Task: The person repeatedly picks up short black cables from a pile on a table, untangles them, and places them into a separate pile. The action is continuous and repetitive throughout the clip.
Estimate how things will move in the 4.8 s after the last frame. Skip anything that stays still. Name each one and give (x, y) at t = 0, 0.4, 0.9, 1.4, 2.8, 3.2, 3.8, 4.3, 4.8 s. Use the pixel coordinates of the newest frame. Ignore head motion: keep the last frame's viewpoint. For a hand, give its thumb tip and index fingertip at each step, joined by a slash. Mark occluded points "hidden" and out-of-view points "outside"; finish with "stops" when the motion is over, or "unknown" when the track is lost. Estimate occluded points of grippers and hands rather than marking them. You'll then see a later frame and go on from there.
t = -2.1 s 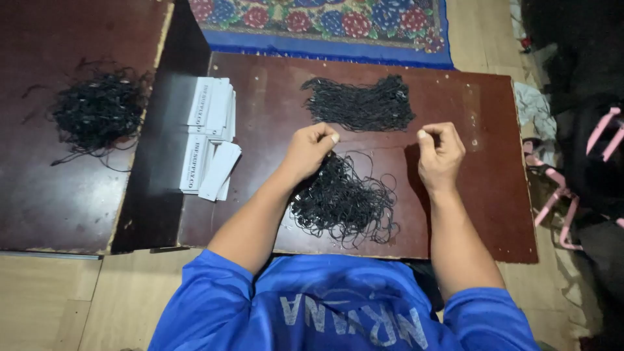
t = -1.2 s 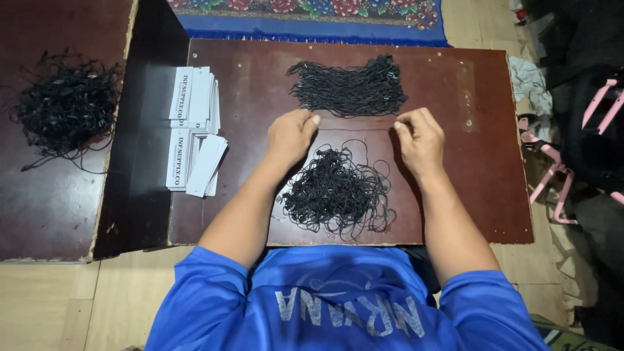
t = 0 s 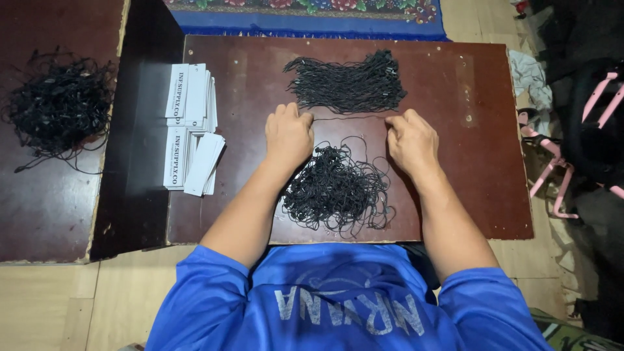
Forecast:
short black cord: hidden hidden hidden hidden (348, 150) (351, 150) (372, 139) (374, 137) (352, 123)
left hand: (307, 124)/(309, 123) (329, 133)/(325, 130) (332, 134)/(335, 121) (331, 136)/(335, 133) (343, 143)/(339, 144) (349, 149)/(350, 142) (338, 153)/(336, 150) (345, 152)/(349, 152) (310, 125)/(306, 123)
right hand: (392, 130)/(388, 124) (380, 134)/(377, 125) (371, 137)/(368, 121) (359, 138)/(352, 121) (346, 157)/(353, 149) (354, 149)/(352, 146) (406, 122)/(405, 119) (406, 120)/(406, 118) (397, 123)/(397, 117)

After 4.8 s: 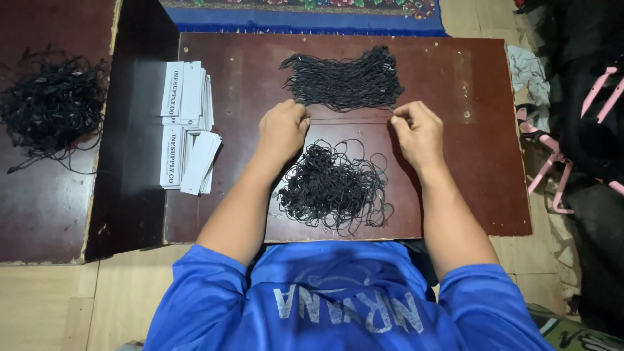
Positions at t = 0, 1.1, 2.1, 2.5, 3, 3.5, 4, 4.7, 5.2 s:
left hand: (308, 121)/(304, 120) (303, 124)/(303, 123) (330, 140)/(330, 120) (329, 131)/(329, 117) (328, 126)/(328, 116) (327, 127)/(332, 117) (324, 129)/(331, 119) (326, 135)/(324, 130) (324, 133)/(327, 128)
right hand: (395, 119)/(395, 113) (400, 125)/(392, 119) (356, 143)/(355, 123) (359, 140)/(357, 121) (358, 141)/(358, 123) (353, 149)/(348, 129) (366, 134)/(361, 121) (355, 168)/(362, 162) (356, 170)/(363, 164)

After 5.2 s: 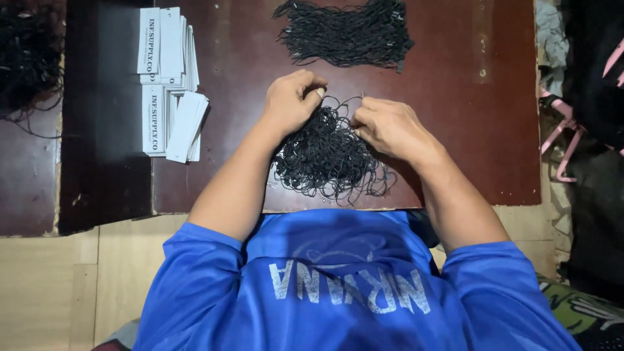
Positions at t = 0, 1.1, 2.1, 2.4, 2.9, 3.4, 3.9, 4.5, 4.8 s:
short black cord: (348, 103) (359, 110) (372, 84) (352, 72) (349, 79) (347, 75) (355, 73) (353, 67) (352, 66)
left hand: (322, 92)/(325, 86) (345, 113)/(348, 111) (338, 110)/(339, 113) (303, 73)/(302, 72) (288, 81)/(286, 76) (289, 87)/(294, 83) (317, 85)/(319, 82) (343, 111)/(340, 85) (329, 93)/(327, 81)
right hand: (356, 134)/(364, 126) (375, 101)/(370, 91) (415, 68)/(417, 66) (404, 75)/(404, 71) (410, 76)/(406, 70) (404, 86)/(395, 83) (400, 85)/(392, 81) (381, 92)/(374, 76) (417, 78)/(410, 76)

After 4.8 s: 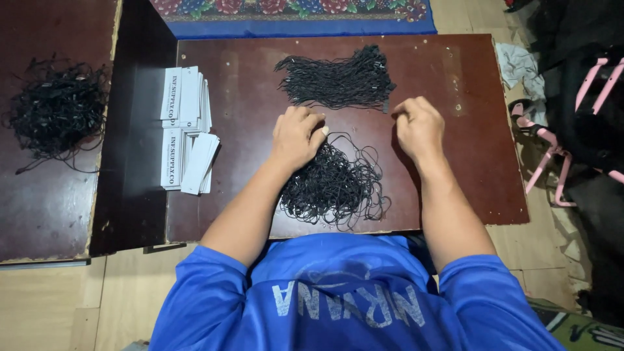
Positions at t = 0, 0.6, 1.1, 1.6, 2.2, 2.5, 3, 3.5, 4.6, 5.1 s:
short black cord: hidden hidden hidden (335, 145) (341, 137) (348, 138) (360, 131) (356, 116) (343, 117) (343, 112)
left hand: (326, 130)/(323, 120) (330, 137)/(325, 120) (321, 126)/(325, 119) (330, 140)/(332, 135) (331, 143)/(332, 135) (338, 140)/(338, 120) (346, 148)/(349, 151) (327, 132)/(331, 132) (291, 120)/(290, 118) (299, 120)/(299, 119)
right hand: (402, 115)/(395, 113) (390, 122)/(385, 113) (370, 130)/(365, 128) (337, 158)/(343, 156) (357, 142)/(351, 139) (360, 141)/(358, 136) (373, 120)/(369, 117) (395, 106)/(394, 105) (399, 113)/(393, 112) (390, 120)/(382, 114)

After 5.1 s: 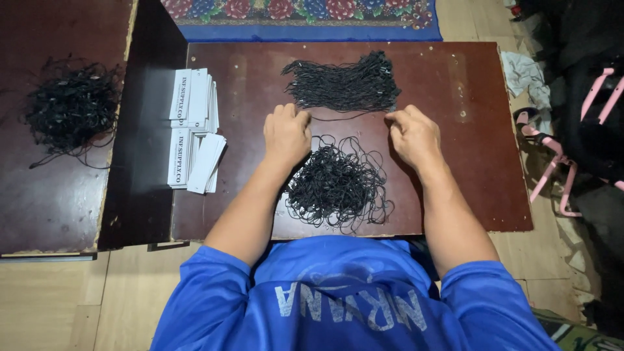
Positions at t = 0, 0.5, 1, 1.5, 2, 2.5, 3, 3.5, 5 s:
short black cord: hidden hidden (345, 141) (345, 141) (346, 152) (341, 148) (345, 144) (357, 140) (347, 124)
left hand: (305, 124)/(305, 123) (339, 141)/(339, 123) (328, 139)/(330, 135) (332, 156)/(332, 151) (348, 154)/(349, 143) (340, 153)/(343, 142) (340, 139)/(337, 121) (349, 157)/(350, 157) (298, 119)/(298, 116)
right hand: (394, 126)/(387, 119) (358, 141)/(352, 123) (359, 150)/(356, 149) (359, 145)/(356, 142) (348, 152)/(347, 148) (346, 151)/(344, 150) (352, 149)/(350, 145) (369, 134)/(365, 130) (403, 118)/(399, 112)

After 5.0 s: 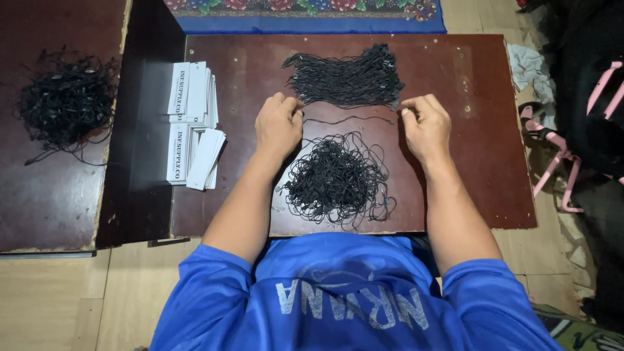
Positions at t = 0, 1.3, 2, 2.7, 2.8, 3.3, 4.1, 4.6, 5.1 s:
left hand: (299, 113)/(299, 110) (303, 123)/(304, 121) (325, 130)/(329, 121) (334, 135)/(339, 123) (333, 135)/(337, 121) (324, 126)/(329, 121) (334, 131)/(336, 119) (297, 108)/(303, 102) (317, 130)/(317, 122)
right hand: (406, 112)/(402, 106) (399, 122)/(388, 115) (374, 129)/(365, 120) (374, 128)/(367, 121) (368, 133)/(361, 122) (401, 115)/(396, 111) (364, 135)/(357, 123) (381, 120)/(378, 118) (380, 122)/(377, 121)

